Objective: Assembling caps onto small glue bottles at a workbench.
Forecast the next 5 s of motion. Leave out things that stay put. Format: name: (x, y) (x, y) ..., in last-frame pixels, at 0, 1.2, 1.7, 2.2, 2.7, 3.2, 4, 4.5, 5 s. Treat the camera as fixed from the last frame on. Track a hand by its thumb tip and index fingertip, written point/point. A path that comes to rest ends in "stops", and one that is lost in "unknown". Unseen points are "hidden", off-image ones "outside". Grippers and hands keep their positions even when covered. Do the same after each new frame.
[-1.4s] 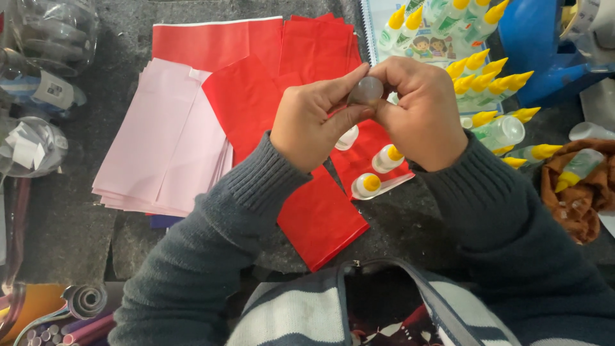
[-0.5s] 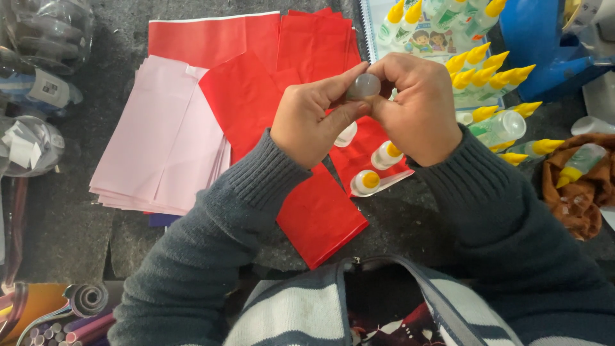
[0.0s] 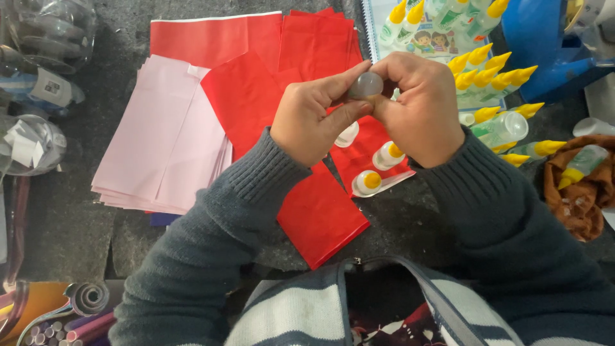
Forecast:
small clear glue bottle with green label: (366, 86) (416, 73) (386, 111) (381, 112) (365, 119) (372, 133) (364, 145) stops
yellow nozzle cap: hidden (376, 89) (364, 93) (369, 96) (385, 106) (401, 127) (387, 139) stops
left hand: (364, 109)/(366, 61) (374, 116)/(369, 82) (366, 119)/(387, 87) (374, 127)/(391, 96) (385, 132)/(373, 103) (386, 142)/(381, 112) (377, 166)/(383, 139) (382, 157)/(381, 136) (380, 162)/(384, 137)
right hand: (363, 92)/(369, 82) (423, 73)/(402, 66) (377, 132)/(375, 114) (367, 133)/(383, 119) (392, 133)/(405, 114) (382, 132)/(408, 133) (388, 166)/(392, 132) (389, 153)/(386, 127) (385, 157)/(383, 130)

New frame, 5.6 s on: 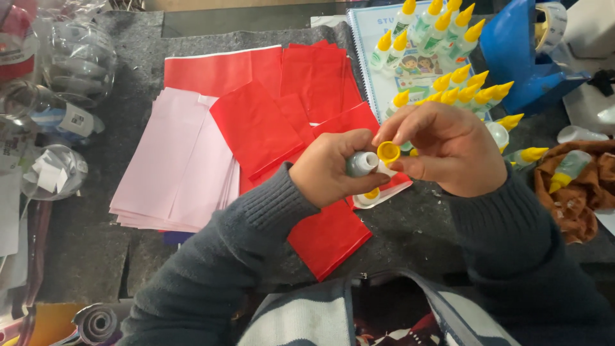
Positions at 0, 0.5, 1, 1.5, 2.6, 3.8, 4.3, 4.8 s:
small clear glue bottle with green label: (361, 163) (356, 161) (355, 150) (351, 142) (367, 168) (374, 176) stops
yellow nozzle cap: (388, 152) (390, 154) (509, 141) (437, 198) (430, 205) stops
yellow nozzle cap: hidden hidden (454, 174) (454, 174) (466, 188) (418, 172) (392, 174) (391, 170)
left hand: (384, 181)/(380, 162) (386, 179)/(369, 165) (367, 163)/(365, 143) (356, 157)/(362, 132) (374, 184)/(377, 157) (378, 193)/(382, 166) (376, 192)/(380, 164) (386, 192)/(379, 162)
right hand: (398, 170)/(401, 146) (394, 172)/(404, 144) (495, 159)/(502, 122) (431, 208)/(437, 193) (476, 186)/(467, 187) (434, 178)/(429, 163) (409, 184)/(397, 164) (392, 184)/(389, 159)

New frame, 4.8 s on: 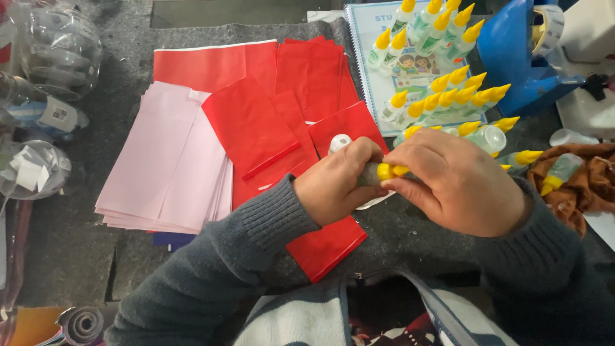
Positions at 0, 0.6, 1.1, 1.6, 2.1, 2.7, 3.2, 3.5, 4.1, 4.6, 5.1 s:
small clear glue bottle with green label: (369, 174) (364, 167) (364, 167) (361, 163) (358, 148) (350, 141) (338, 122) (355, 106) stops
yellow nozzle cap: (390, 171) (385, 162) (386, 161) (382, 158) (384, 144) (376, 143) (354, 138) (343, 135) (348, 132) stops
left hand: (383, 193)/(377, 162) (379, 189)/(372, 154) (383, 186)/(373, 154) (381, 183)/(374, 150) (360, 152)/(360, 136) (360, 157)/(356, 126) (342, 133)/(343, 99) (353, 116)/(352, 93) (352, 117)/(346, 99) stops
right hand: (391, 186)/(389, 160) (379, 182)/(388, 159) (378, 175)/(390, 152) (372, 194)/(374, 137) (363, 146)/(385, 144) (379, 124)/(376, 152) (359, 136)/(354, 107) (351, 131)/(356, 113) (358, 125)/(360, 110) stops

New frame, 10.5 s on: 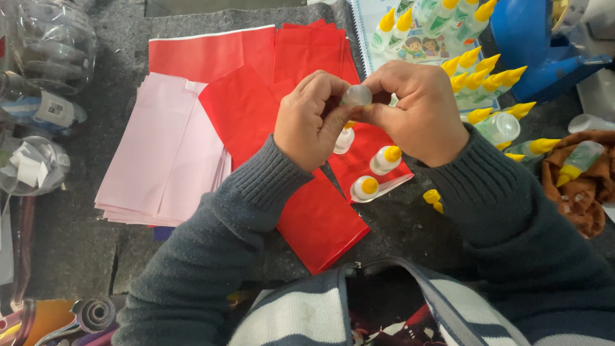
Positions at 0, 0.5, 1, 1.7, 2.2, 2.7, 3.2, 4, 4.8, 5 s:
small clear glue bottle with green label: (357, 98) (357, 96) (354, 94) (355, 94) (354, 95) (358, 93) (379, 73) (344, 91) (368, 103) (367, 105)
yellow nozzle cap: (349, 124) (350, 123) (348, 124) hidden hidden hidden (348, 104) (343, 63) (378, 79) (379, 82)
left hand: (350, 104)/(345, 96) (352, 104)/(346, 95) (352, 106)/(344, 91) (358, 106)/(347, 94) (358, 108)/(345, 92) (354, 142)/(340, 95) (338, 145)/(337, 105) (339, 101)/(340, 73) (365, 127)/(364, 97) (367, 129)/(364, 98)
right hand: (357, 110)/(360, 95) (356, 110)/(361, 95) (354, 111)/(358, 96) (349, 116)/(357, 97) (345, 115)/(359, 95) (350, 114)/(361, 91) (377, 90)/(371, 70) (384, 67)/(383, 65) (385, 80)/(376, 71) (386, 82)/(378, 70)

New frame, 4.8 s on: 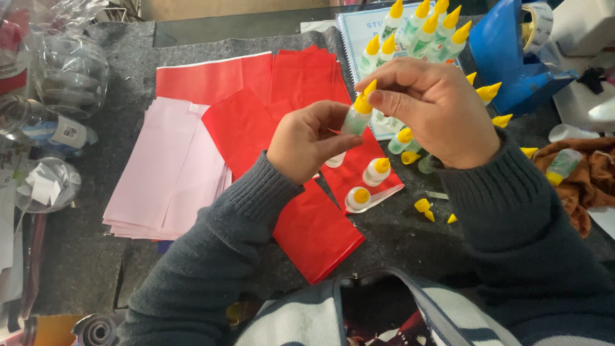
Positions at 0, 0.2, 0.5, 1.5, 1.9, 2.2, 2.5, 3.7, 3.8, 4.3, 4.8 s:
small clear glue bottle with green label: (357, 120) (356, 122) (410, 72) (381, 73) (382, 79) (382, 77) (382, 77) (382, 77) (382, 77) (382, 77) hidden
yellow nozzle cap: (365, 99) (367, 102) (424, 50) (386, 55) (386, 63) (387, 66) (387, 66) (387, 66) (387, 66) (387, 66) hidden
small glue bottle with yellow cap: (369, 57) (369, 57) (369, 57) (369, 57) (369, 57) (369, 57) (369, 57) (367, 61) (368, 60) (348, 77) (330, 133)
left hand: (357, 142)/(355, 115) (359, 144)/(355, 116) (332, 129)/(322, 127) (326, 151)/(320, 150) (326, 151)/(320, 150) (324, 151)/(318, 150) (324, 152)/(318, 151) (322, 153)/(315, 153) (322, 153)/(315, 153) (320, 146)/(314, 126) (327, 158)/(337, 135)
right hand: (372, 99)/(363, 92) (373, 102)/(366, 90) (423, 43)/(428, 37) (389, 48)/(392, 45) (383, 46)/(393, 48) (394, 25)/(406, 47) (394, 62)/(396, 41) (375, 56)/(378, 39) (375, 55)/(380, 41) (370, 61)/(364, 53) (355, 130)/(347, 111)

